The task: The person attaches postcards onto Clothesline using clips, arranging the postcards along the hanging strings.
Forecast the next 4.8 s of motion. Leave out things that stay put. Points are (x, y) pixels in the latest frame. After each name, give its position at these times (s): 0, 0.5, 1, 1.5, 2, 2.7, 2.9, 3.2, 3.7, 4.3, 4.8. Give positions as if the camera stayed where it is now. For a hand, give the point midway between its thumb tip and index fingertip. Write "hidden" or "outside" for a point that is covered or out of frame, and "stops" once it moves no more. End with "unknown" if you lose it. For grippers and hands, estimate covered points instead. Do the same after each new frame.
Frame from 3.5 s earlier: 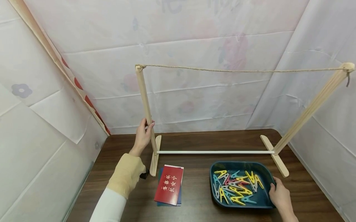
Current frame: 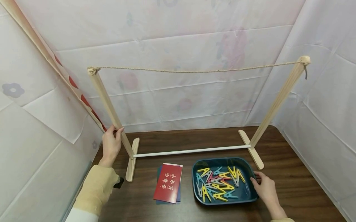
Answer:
left hand: (116, 128) (114, 132) (119, 144) (140, 157) (162, 169) (181, 182) (185, 185) (190, 190) (191, 192) stops
right hand: (250, 177) (249, 174) (245, 173) (236, 172) (230, 173) (227, 175) stops

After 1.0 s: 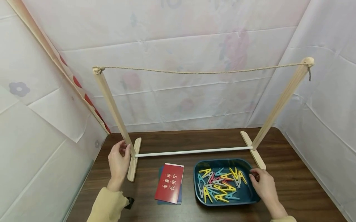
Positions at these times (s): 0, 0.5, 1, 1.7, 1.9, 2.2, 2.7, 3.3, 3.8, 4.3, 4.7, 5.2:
yellow plastic clip: (235, 175) (235, 175) (235, 175) (233, 173) (233, 172) (232, 172) (232, 173) (232, 173) (232, 174) (231, 173) (229, 171) (229, 169)
left hand: (122, 144) (143, 157) (164, 169) (183, 182) (187, 185) (191, 190) (193, 193) stops
right hand: (247, 174) (238, 173) (232, 174) (228, 176) (229, 177) (229, 177) (229, 176) (229, 176) (229, 177) (228, 176) (225, 173) (226, 171)

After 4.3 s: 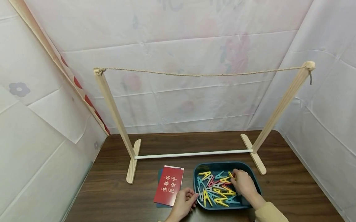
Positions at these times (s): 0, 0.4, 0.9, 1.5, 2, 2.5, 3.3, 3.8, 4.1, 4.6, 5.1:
yellow plastic clip: (231, 176) (229, 174) (229, 172) (230, 172) (228, 172) (225, 171) (220, 172) (219, 173) (217, 174) (216, 175) (216, 177)
left hand: (193, 197) (193, 197) (193, 196) (191, 193) (194, 190) (195, 182) (205, 177) (209, 178) (210, 179) (208, 180) (207, 182)
right hand: (228, 179) (225, 176) (226, 174) (227, 172) (226, 171) (224, 171) (218, 173) (216, 174) stops

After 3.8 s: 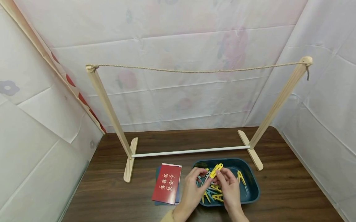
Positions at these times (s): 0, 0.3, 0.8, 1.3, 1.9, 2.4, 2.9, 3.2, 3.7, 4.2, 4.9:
yellow plastic clip: (216, 171) (215, 171) (214, 172) (214, 175) (211, 180) (210, 182) (211, 183) stops
left hand: (207, 176) (207, 177) (206, 177) (205, 180) (202, 185) (201, 188) (201, 189) (202, 190) (202, 190) (202, 191) (187, 184)
right hand: (214, 171) (214, 172) (212, 173) (212, 173) (213, 175) (212, 179) (213, 180) stops

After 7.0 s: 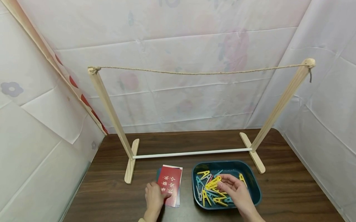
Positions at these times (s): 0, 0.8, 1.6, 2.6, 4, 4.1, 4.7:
yellow plastic clip: (213, 183) (212, 183) (214, 182) (226, 170) (258, 131) (261, 128) (273, 108)
red postcard with Chinese characters: (168, 186) (167, 186) (168, 185) (177, 176) (207, 160) (210, 157) (222, 151)
left hand: (159, 193) (154, 192) (156, 187) (162, 181) (190, 165) (193, 163) (206, 156)
right hand: (214, 179) (212, 179) (214, 180) (227, 168) (258, 132) (260, 128) (273, 108)

